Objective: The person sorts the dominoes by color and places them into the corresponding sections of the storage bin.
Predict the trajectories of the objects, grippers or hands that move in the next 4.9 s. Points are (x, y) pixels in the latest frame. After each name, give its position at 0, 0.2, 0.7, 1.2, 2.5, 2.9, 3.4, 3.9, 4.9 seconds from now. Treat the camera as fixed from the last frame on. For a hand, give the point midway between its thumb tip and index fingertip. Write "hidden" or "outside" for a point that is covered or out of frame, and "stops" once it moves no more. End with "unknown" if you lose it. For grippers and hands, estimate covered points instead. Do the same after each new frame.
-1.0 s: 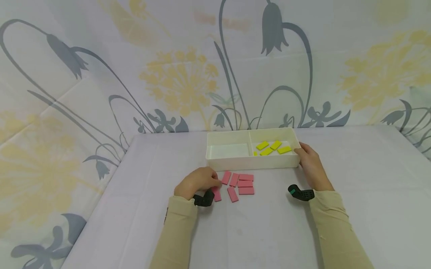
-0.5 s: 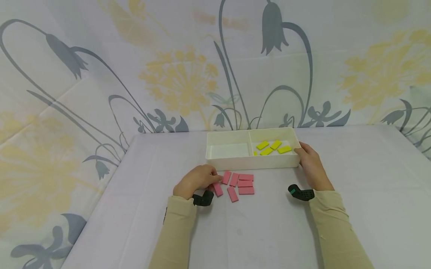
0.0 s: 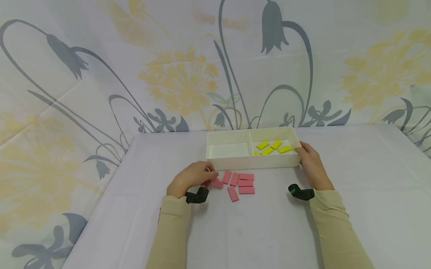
pink domino: (218, 183) (219, 181) (221, 180) (222, 176) (225, 153) (225, 150) (229, 154) (234, 153) (243, 155)
left hand: (218, 176) (220, 175) (219, 176) (219, 173) (224, 156) (225, 154) (229, 156) (231, 157) (229, 154)

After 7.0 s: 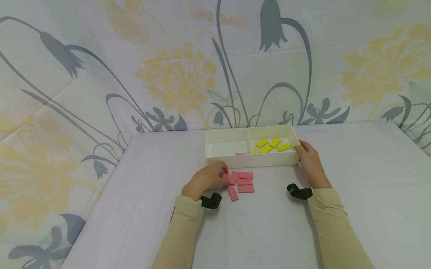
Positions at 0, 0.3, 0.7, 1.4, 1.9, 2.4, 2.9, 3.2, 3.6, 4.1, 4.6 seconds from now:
pink domino: (225, 177) (226, 179) (225, 178) (224, 180) (223, 182) (224, 180) (224, 180) (223, 179) (224, 177) (226, 173) (226, 167)
left hand: (230, 178) (230, 180) (228, 180) (226, 179) (224, 177) (225, 175) (225, 174) (225, 173) (226, 171) (227, 165) (225, 164)

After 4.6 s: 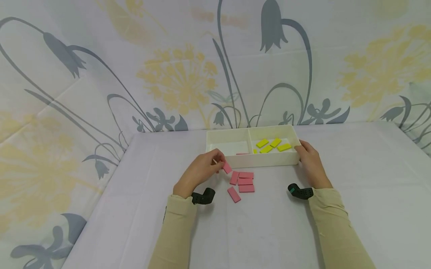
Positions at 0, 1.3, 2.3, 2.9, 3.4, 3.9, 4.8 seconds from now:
pink domino: (227, 167) (227, 154) (231, 151) (232, 151) (233, 150) (232, 149) (228, 146)
left hand: (226, 164) (226, 152) (229, 152) (229, 151) (231, 151) (231, 151) (236, 153)

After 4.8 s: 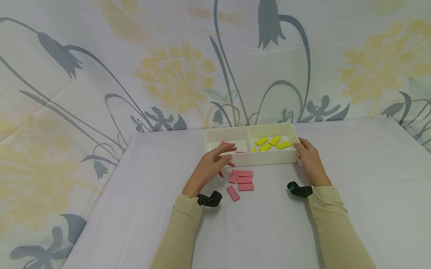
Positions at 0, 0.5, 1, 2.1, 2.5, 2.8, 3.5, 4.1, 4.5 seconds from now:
pink domino: (233, 176) (233, 176) (233, 176) (233, 176) (234, 181) (234, 183) (234, 186) (233, 183) (231, 183)
left hand: (234, 152) (237, 166) (236, 168) (237, 171) (239, 175) (239, 176) (235, 177) stops

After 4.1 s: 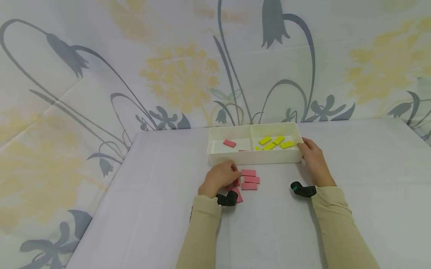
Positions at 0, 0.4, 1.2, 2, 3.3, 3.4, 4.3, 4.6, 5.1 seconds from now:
pink domino: (236, 182) (234, 182) (236, 179) (240, 176) (240, 158) (238, 155) (226, 140) (223, 141) (217, 147)
left hand: (240, 175) (238, 174) (239, 174) (241, 171) (239, 155) (238, 152) (225, 142) stops

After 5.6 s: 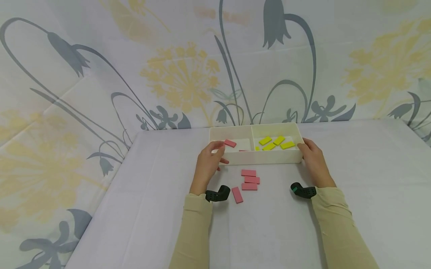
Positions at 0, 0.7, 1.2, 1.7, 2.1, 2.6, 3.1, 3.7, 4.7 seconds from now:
left hand: (226, 144) (235, 149) (239, 160) (245, 167) (249, 172) (251, 176) (251, 177) (251, 177) (254, 166)

